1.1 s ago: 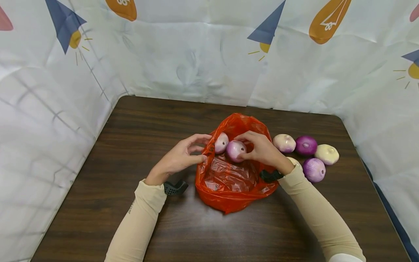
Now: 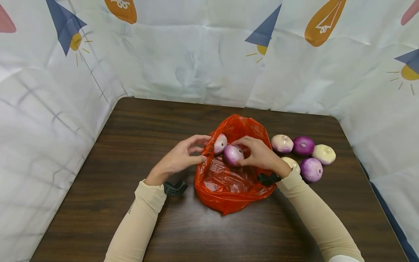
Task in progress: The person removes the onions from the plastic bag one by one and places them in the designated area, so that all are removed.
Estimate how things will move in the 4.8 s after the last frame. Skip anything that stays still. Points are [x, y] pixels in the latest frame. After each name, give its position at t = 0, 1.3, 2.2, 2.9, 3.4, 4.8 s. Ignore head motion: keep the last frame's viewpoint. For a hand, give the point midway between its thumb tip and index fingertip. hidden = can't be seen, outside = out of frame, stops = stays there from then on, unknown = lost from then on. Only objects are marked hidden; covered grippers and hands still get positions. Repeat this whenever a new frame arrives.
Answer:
peeled purple onion: [234, 155] [235, 156] [241, 153] [256, 149] [273, 147] [319, 154]
right hand: [228, 155] [229, 156] [236, 153] [252, 149] [271, 145] [321, 154]

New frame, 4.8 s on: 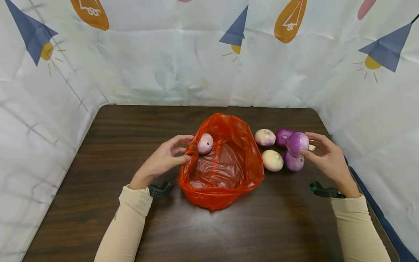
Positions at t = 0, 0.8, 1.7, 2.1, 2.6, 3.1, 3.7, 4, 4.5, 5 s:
peeled purple onion: [297, 144] [316, 155] [314, 162] stops
right hand: [300, 144] [318, 154] [314, 161] [313, 162] [315, 161] [314, 154] [298, 146] [288, 143] [272, 137] [255, 131]

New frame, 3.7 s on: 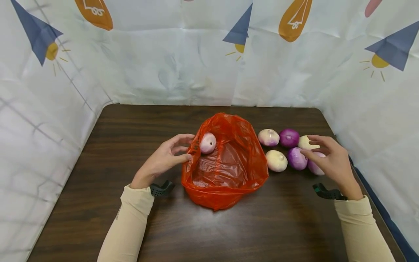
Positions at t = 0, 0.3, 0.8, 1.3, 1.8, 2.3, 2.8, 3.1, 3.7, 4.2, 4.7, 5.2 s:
right hand: [303, 147] [292, 144] [275, 137] [258, 131] [244, 128] [231, 129] [213, 135] [207, 139] [200, 142] stops

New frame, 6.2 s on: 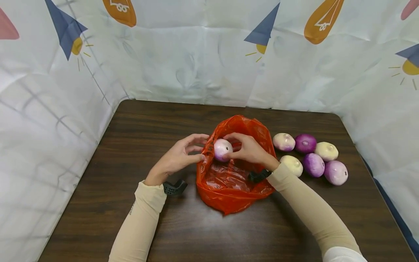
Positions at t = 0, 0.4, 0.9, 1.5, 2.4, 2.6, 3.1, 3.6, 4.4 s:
peeled pale purple and white onion: [223, 150] [227, 149] [230, 149] [237, 150] [262, 152] [270, 153] [287, 159] [298, 167] [292, 186]
right hand: [217, 148] [222, 149] [226, 148] [233, 149] [259, 151] [268, 152] [287, 157] [298, 167] [290, 184]

